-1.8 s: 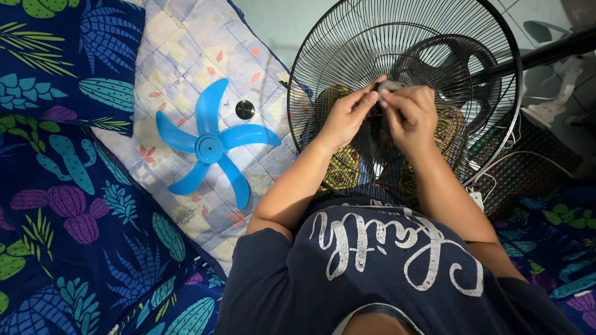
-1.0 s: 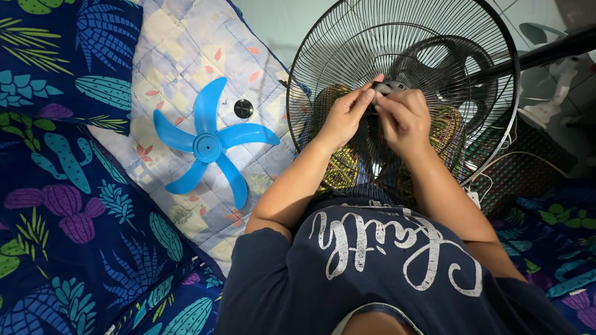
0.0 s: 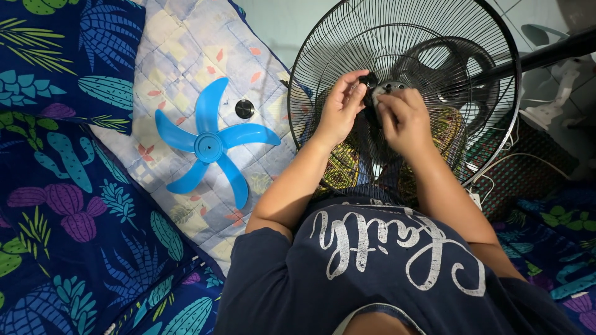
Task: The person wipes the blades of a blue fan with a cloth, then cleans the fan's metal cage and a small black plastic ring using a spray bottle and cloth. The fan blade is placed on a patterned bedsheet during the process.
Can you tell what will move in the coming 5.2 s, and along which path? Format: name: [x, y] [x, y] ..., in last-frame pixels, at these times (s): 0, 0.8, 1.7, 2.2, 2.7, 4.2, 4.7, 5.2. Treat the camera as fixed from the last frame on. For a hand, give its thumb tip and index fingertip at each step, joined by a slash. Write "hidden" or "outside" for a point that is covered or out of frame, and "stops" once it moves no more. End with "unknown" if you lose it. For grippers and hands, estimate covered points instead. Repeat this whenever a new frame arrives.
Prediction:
small black plastic ring: [368, 86] [370, 87] [373, 85] [371, 89] [380, 97] [375, 105] [385, 100] [385, 102]
gray cloth: [378, 96] [379, 94] [376, 98] [406, 99] [392, 105] [381, 119] [403, 106] [393, 108]
left hand: [363, 88]/[368, 75] [365, 91]/[368, 78] [363, 90]/[370, 78] [353, 83]/[368, 73] [369, 95]/[381, 82] [369, 95]/[383, 103] [370, 97]/[384, 92] [379, 107]/[387, 97]
right hand: [381, 106]/[380, 98] [377, 108]/[381, 101] [375, 112]/[378, 104] [423, 83]/[420, 83] [396, 92]/[397, 85] [379, 102]/[381, 92] [418, 84]/[421, 79] [403, 87]/[404, 93]

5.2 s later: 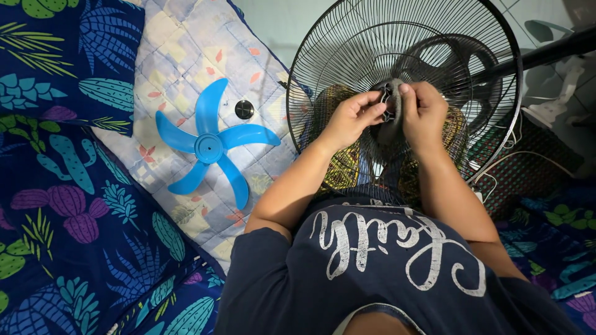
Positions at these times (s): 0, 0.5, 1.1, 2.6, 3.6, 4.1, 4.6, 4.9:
gray cloth: [395, 108] [394, 104] [395, 103] [408, 103] [394, 104] [390, 98] [386, 95] [377, 94]
left hand: [380, 107]/[388, 96] [379, 105]/[386, 94] [381, 107]/[387, 95] [374, 97]/[380, 88] [372, 93]/[382, 89] [371, 95]/[383, 99] [377, 99]/[385, 101] [378, 108]/[383, 88]
right hand: [404, 86]/[405, 92] [398, 93]/[397, 87] [397, 92]/[397, 88] [422, 85]/[413, 76] [397, 98]/[392, 77] [396, 90]/[399, 79] [394, 91]/[393, 80] [388, 98]/[386, 90]

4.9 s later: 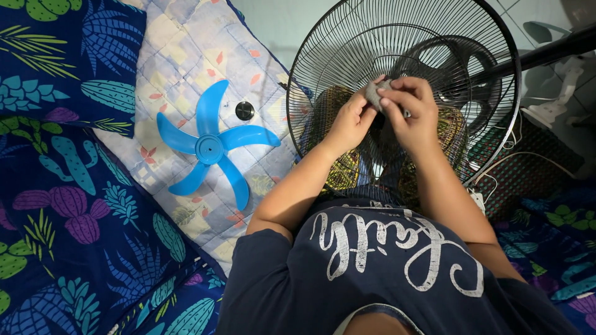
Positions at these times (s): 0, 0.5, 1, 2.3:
gray cloth: [376, 96] [385, 92] [393, 93] [378, 94]
left hand: [377, 110]/[382, 90] [384, 112]/[383, 105] [388, 117]/[387, 107] [381, 111]/[383, 98]
right hand: [387, 100]/[385, 92] [395, 94]/[393, 84] [403, 90]/[399, 83] [388, 100]/[387, 90]

